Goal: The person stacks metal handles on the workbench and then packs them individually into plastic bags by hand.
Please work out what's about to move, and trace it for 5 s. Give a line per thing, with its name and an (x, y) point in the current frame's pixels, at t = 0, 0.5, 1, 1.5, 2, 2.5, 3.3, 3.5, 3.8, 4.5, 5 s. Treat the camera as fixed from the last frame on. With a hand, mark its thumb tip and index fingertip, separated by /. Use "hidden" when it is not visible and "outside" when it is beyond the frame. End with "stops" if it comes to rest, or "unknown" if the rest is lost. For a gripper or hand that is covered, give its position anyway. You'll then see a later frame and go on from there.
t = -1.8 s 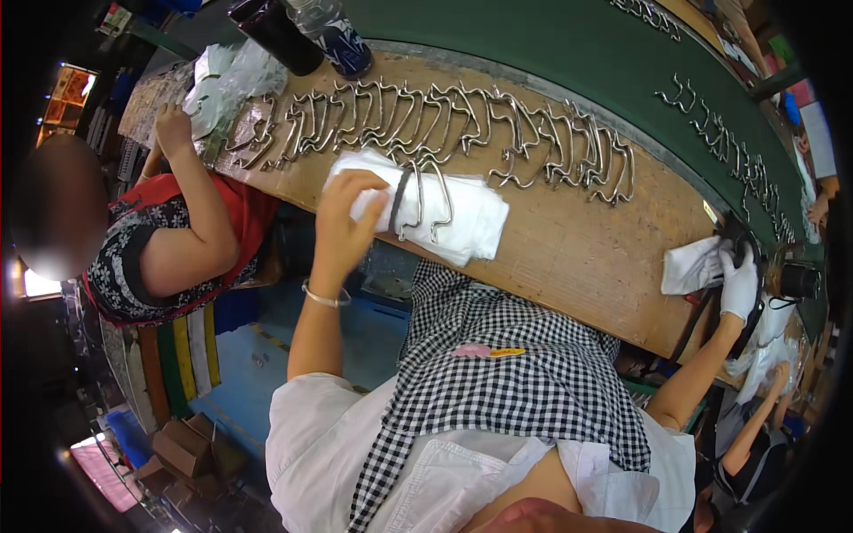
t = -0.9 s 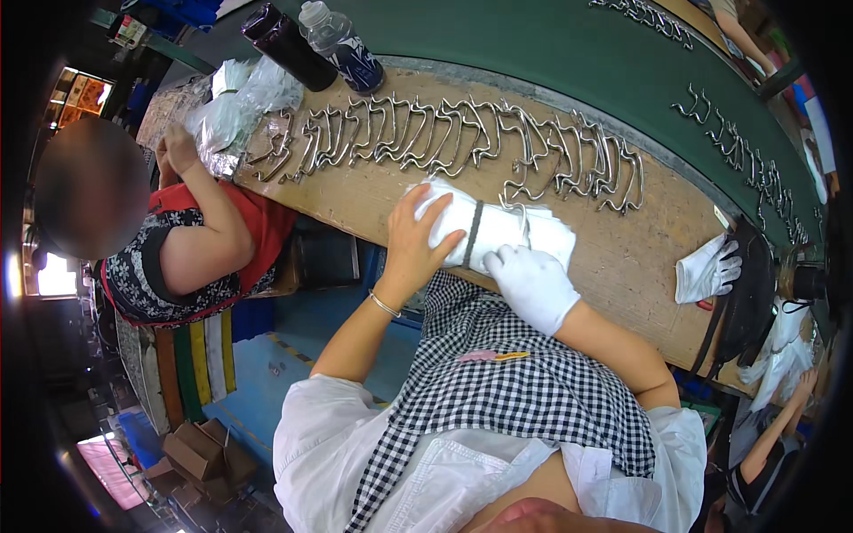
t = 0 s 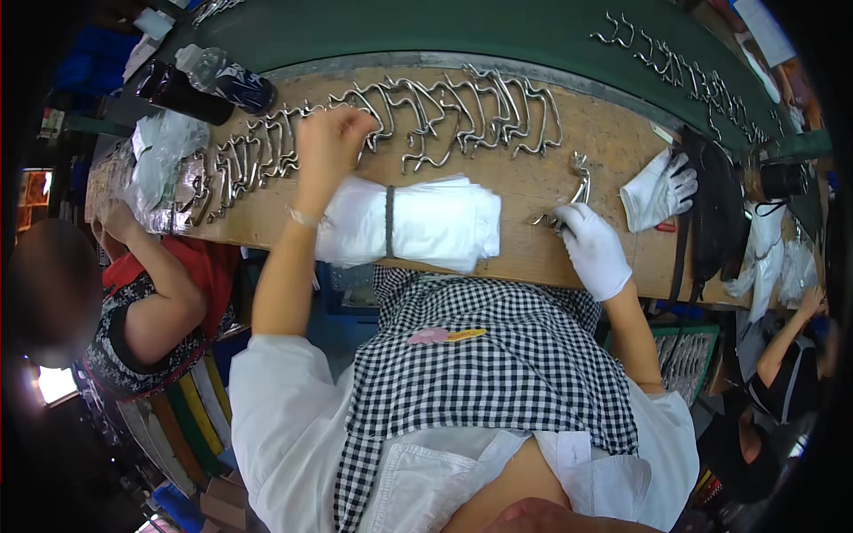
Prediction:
curved metal handle: (582, 193) (588, 219) (497, 245) (460, 242) (722, 237) hidden hidden hidden hidden hidden hidden
curved metal handle: (574, 197) (574, 202) (574, 202) (574, 202) (574, 202) (574, 202) (490, 260) (468, 237) (456, 232) hidden hidden
clear plastic bag: hidden hidden (440, 236) (455, 248) (720, 236) hidden hidden hidden hidden hidden hidden
left hand: (367, 125)/(367, 123) (449, 228)/(441, 227) (430, 228)/(429, 224) (440, 268)/(443, 268) (427, 225)/(426, 222) (438, 242)/(427, 228) (429, 231)/(428, 225) (422, 248)/(423, 240) (459, 295)/(464, 290) (446, 228)/(444, 225) (439, 222)/(434, 222)
right hand: (568, 231)/(561, 213) (577, 223)/(578, 208) (538, 210)/(531, 206) (493, 216)/(491, 214) (712, 257)/(714, 246) (741, 271)/(743, 267) (535, 225)/(530, 223) (511, 208)/(506, 206) (470, 296)/(470, 287) (742, 287)/(745, 277) (543, 155)/(544, 144)

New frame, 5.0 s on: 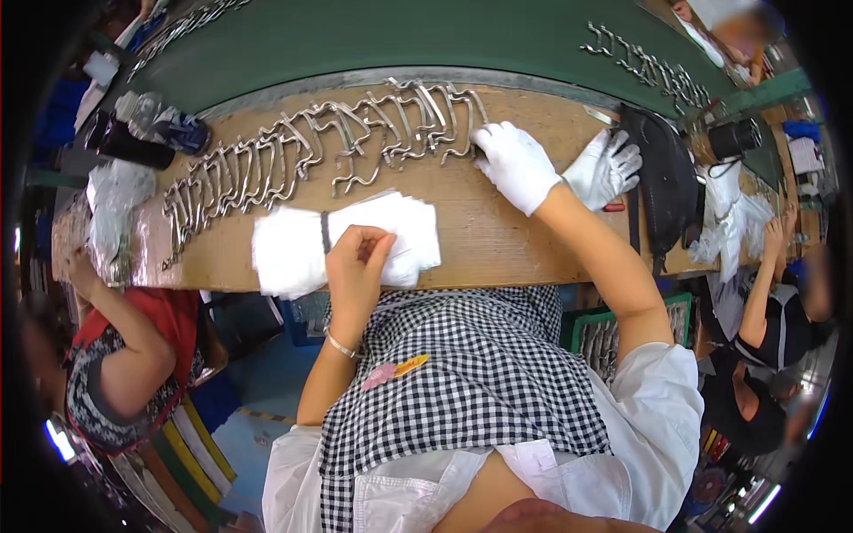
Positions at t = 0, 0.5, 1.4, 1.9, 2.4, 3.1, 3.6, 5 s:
curved metal handle: (481, 113) (445, 268) (506, 119) (506, 119) (506, 119) (506, 119) (506, 119) hidden
curved metal handle: hidden (455, 142) (462, 137) (432, 247) (426, 170) (504, 112) (504, 112) hidden
curved metal handle: hidden hidden hidden hidden hidden (476, 161) (379, 251) hidden
clear plastic bag: hidden (394, 251) (506, 119) (506, 119) (506, 119) (506, 119) (506, 119) hidden
clear plastic bag: hidden hidden hidden (378, 250) (425, 170) (504, 112) (504, 112) hidden
clear plastic bag: hidden hidden hidden hidden hidden (392, 243) (375, 256) hidden
left hand: (386, 238)/(382, 238) (388, 240)/(388, 233) (385, 243)/(379, 242) (378, 247)/(376, 242) (394, 264)/(392, 245) (375, 240)/(375, 242) (389, 279)/(393, 272) (379, 246)/(378, 237)
right hand: (483, 157)/(483, 146) (503, 215)/(494, 213) (457, 174)/(449, 165) (471, 192)/(467, 193) (470, 225)/(451, 209) (467, 169)/(466, 155) (418, 255)/(423, 229) (478, 204)/(476, 201)

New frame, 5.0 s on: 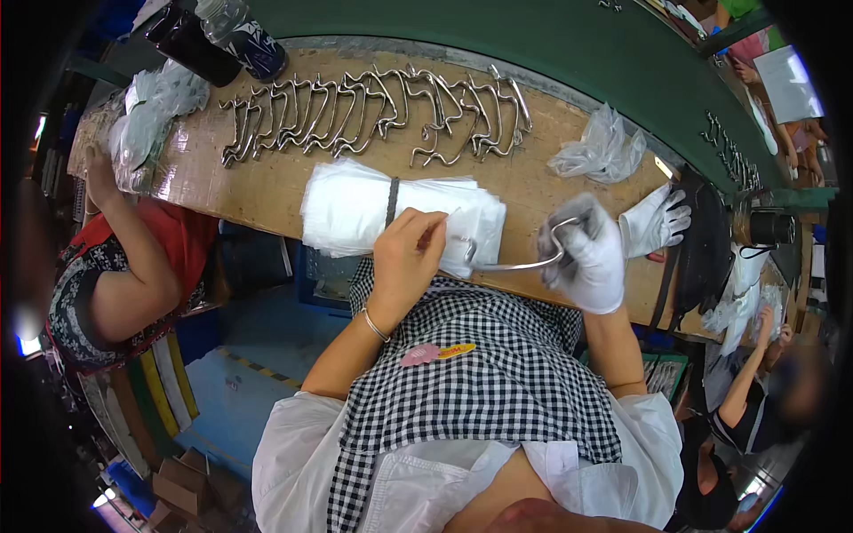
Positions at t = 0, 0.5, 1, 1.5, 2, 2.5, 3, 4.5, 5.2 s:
curved metal handle: (517, 265) (462, 223) (514, 159) hidden hidden hidden hidden hidden hidden
curved metal handle: (521, 104) (521, 104) (521, 104) (523, 101) (498, 245) (512, 268) (563, 109) hidden hidden
curved metal handle: hidden hidden hidden hidden (521, 123) (521, 123) (521, 123) (498, 241) (555, 128)
clear plastic bag: (456, 233) (460, 218) (514, 159) hidden hidden hidden hidden hidden hidden
clear plastic bag: hidden hidden hidden (457, 228) (451, 229) (463, 240) (556, 113) hidden hidden
clear plastic bag: hidden hidden hidden hidden hidden hidden hidden (448, 232) (554, 128)
left hand: (441, 227)/(442, 218) (464, 284)/(474, 272) (469, 240)/(475, 222) (445, 227)/(441, 225) (442, 229)/(441, 220) (444, 250)/(452, 241) (463, 238)/(461, 218) (439, 231)/(438, 223) (452, 235)/(446, 219)
right hand: (561, 217)/(556, 213) (477, 286)/(479, 275) (542, 207)/(529, 196) (528, 142)/(523, 138) (538, 215)/(533, 208) (553, 243)/(559, 226) (544, 154)/(531, 143) (541, 206)/(532, 202) (541, 146)/(533, 138)

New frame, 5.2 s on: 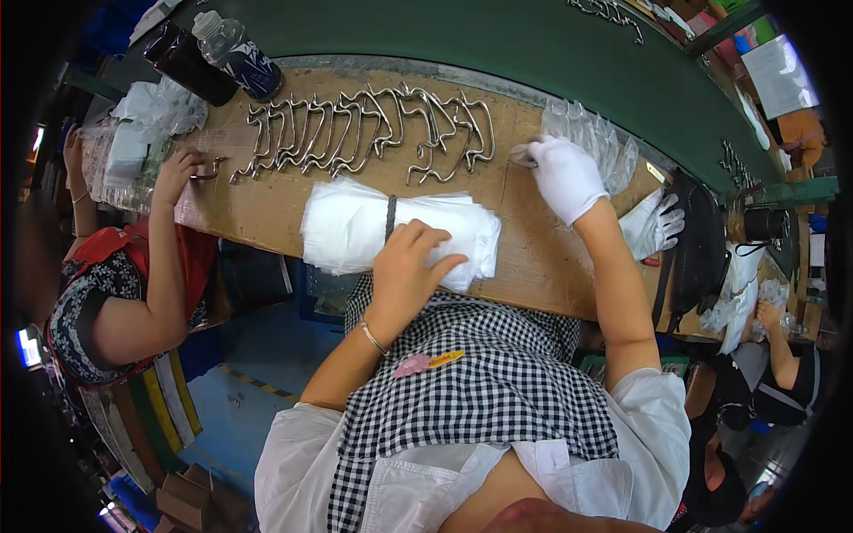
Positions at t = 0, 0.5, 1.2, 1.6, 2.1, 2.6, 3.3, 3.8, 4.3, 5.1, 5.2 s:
curved metal handle: (490, 131) (529, 190) (441, 214) (534, 123) hidden hidden hidden hidden hidden hidden hidden
curved metal handle: hidden hidden hidden hidden (504, 170) (427, 227) (530, 127) hidden hidden hidden hidden
curved metal handle: hidden hidden hidden hidden (464, 168) (464, 168) (464, 168) (474, 194) (461, 221) (468, 149) (525, 123)
clear plastic bag: hidden (446, 235) (433, 215) (534, 123) hidden hidden hidden hidden hidden hidden hidden
clear plastic bag: hidden hidden hidden hidden (399, 234) (391, 236) (530, 127) hidden hidden hidden hidden
clear plastic bag: hidden hidden hidden hidden hidden hidden hidden (401, 222) (400, 218) (470, 148) (526, 123)
left hand: (448, 249)/(441, 234) (440, 244)/(438, 241) (450, 282)/(454, 272) (433, 239)/(427, 235) (390, 233)/(384, 233) (381, 239)/(378, 235) (400, 223)/(392, 214) (392, 220)/(390, 218) (391, 209)/(387, 206) (408, 240)/(405, 235) (403, 234)/(395, 229)
right hand: (532, 159)/(524, 151) (538, 180)/(533, 178) (471, 292)/(460, 276) (521, 150)/(513, 144) (500, 170)/(499, 164) (468, 177)/(459, 180) (492, 159)/(487, 148) (493, 164)/(494, 160) (512, 178)/(504, 177) (495, 197)/(479, 181) (518, 156)/(504, 140)

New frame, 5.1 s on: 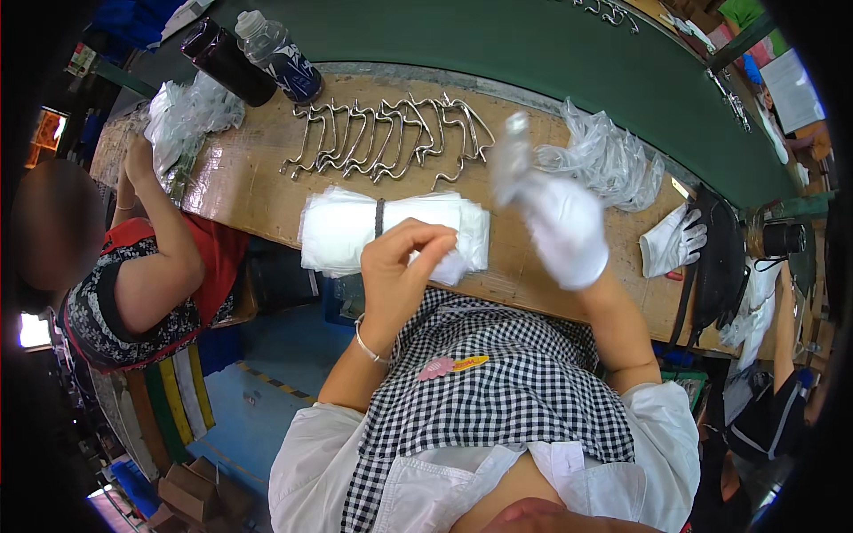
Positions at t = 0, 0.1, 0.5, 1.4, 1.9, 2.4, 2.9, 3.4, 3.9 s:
curved metal handle: (512, 160) (562, 139) hidden hidden hidden hidden hidden hidden hidden
curved metal handle: hidden hidden (485, 125) (462, 188) hidden hidden hidden hidden hidden
curved metal handle: hidden hidden hidden (485, 122) (485, 119) (473, 245) (457, 165) hidden hidden
curved metal handle: hidden hidden hidden hidden (457, 145) (457, 145) (461, 145) (465, 145) (472, 254)
clear plastic bag: (512, 160) (562, 139) hidden hidden hidden hidden hidden hidden hidden
clear plastic bag: hidden hidden (437, 238) (462, 198) hidden hidden hidden hidden hidden
clear plastic bag: hidden hidden hidden hidden (437, 233) (432, 236) (461, 176) hidden hidden
left hand: (450, 243)/(447, 239) (443, 239)/(436, 233) (421, 235)/(421, 232) (443, 245)/(440, 235) (429, 231)/(426, 229) (419, 231)/(420, 226) (435, 248)/(433, 234) (424, 235)/(425, 233) (424, 237)/(425, 232)
right hand: (533, 207)/(519, 191) (554, 170)/(541, 154) (483, 148)/(477, 141) (492, 236)/(476, 217) (491, 155)/(485, 154) (517, 199)/(508, 199) (482, 216)/(469, 205) (448, 183)/(450, 174) (515, 215)/(504, 215)

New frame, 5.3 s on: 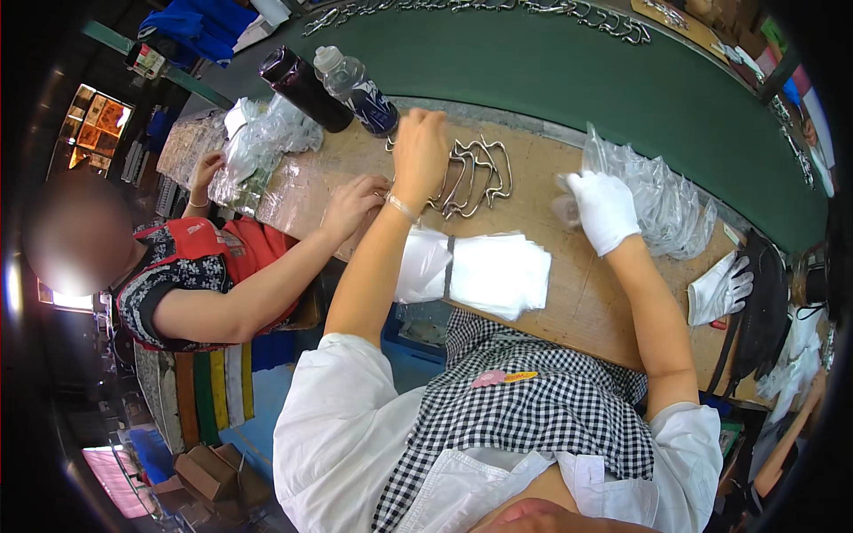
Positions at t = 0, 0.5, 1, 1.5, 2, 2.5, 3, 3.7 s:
curved metal handle: (508, 169) (508, 169) (529, 175) (539, 279) (526, 269) (561, 177) hidden hidden
curved metal handle: hidden hidden (496, 170) (496, 170) (496, 170) (496, 170) (519, 178) (468, 249)
clear plastic bag: hidden hidden hidden (499, 271) (492, 272) (562, 176) hidden hidden
left hand: (441, 128)/(444, 120) (425, 133)/(427, 123) (502, 269)/(494, 267) (488, 266)/(488, 265) (484, 276)/(481, 273) (498, 282)/(493, 272) (457, 259)/(458, 259) (460, 304)/(463, 294)
right hand: (577, 198)/(570, 189) (544, 199)/(537, 191) (522, 198)/(515, 194) (586, 237)/(579, 231) (565, 232)/(561, 230) (551, 222)/(547, 208) (516, 197)/(512, 190) (484, 304)/(476, 293)

